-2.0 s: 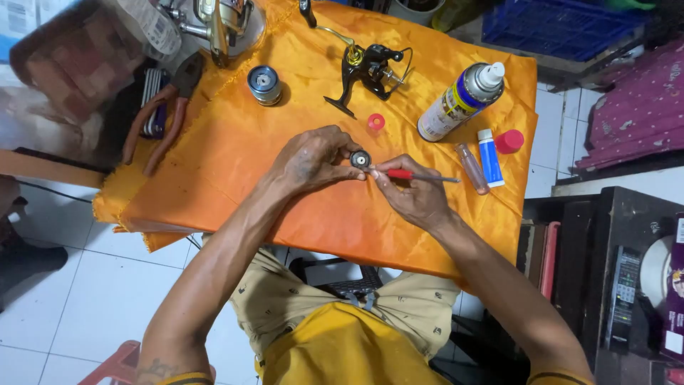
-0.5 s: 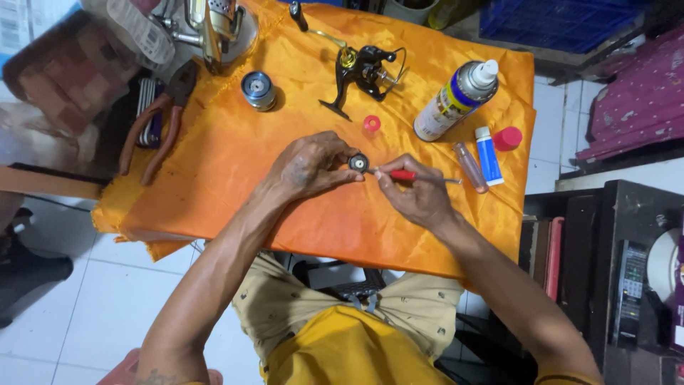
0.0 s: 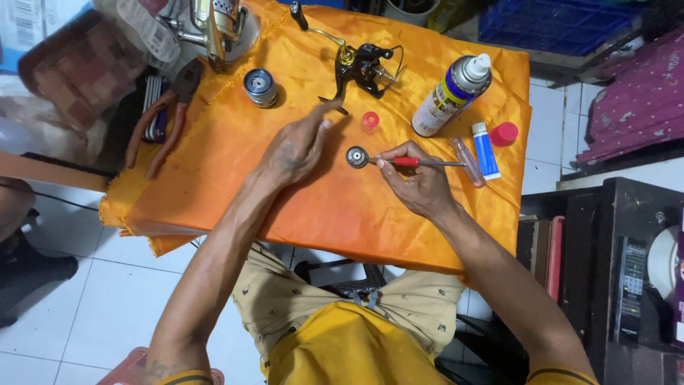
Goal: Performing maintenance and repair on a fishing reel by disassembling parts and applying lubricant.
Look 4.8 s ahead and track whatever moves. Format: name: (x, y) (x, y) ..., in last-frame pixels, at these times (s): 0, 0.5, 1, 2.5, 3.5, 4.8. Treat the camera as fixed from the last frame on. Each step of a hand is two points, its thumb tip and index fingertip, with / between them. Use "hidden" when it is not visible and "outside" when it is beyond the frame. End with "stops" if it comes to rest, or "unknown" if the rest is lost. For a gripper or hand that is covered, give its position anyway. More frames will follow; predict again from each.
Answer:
left hand: (329, 125)/(343, 101) (350, 164)/(364, 142) stops

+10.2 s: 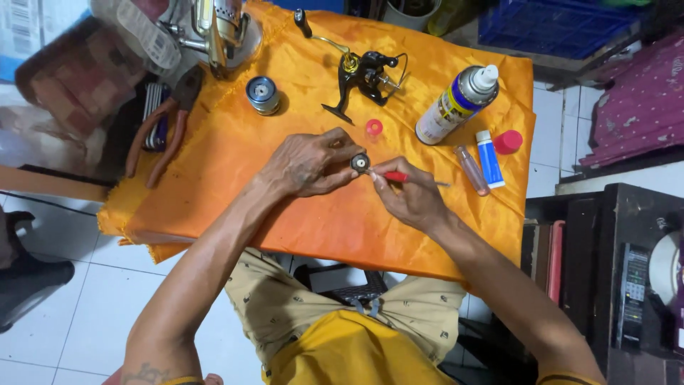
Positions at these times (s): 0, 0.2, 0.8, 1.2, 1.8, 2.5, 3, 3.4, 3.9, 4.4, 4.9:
thin metal tool with red grip: (406, 178) (405, 178) (412, 166) (409, 173) (418, 155) (414, 160) stops
right hand: (375, 177)/(376, 172) (375, 178)/(376, 173) (377, 175)/(380, 170) (377, 176)/(379, 172) (382, 162)/(385, 156) (378, 169)/(380, 161) (377, 167)/(381, 161) (378, 166)/(381, 160) (379, 165)/(382, 159) (376, 170)/(378, 164) (380, 166)/(382, 161)

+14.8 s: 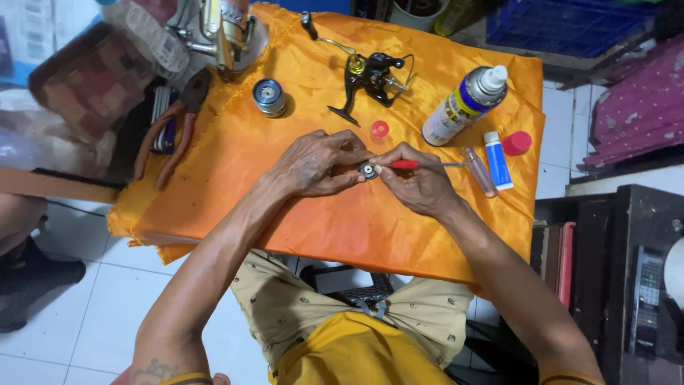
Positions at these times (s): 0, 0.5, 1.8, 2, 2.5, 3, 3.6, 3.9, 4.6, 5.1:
right hand: (379, 166)/(379, 162) (386, 166)/(385, 161) (387, 166)/(385, 161) (382, 167)/(381, 160) (378, 167)/(376, 160) (384, 164)/(384, 158) (390, 166)/(391, 160) (389, 165)/(390, 161) (389, 170)/(392, 166) (392, 170)/(393, 171)

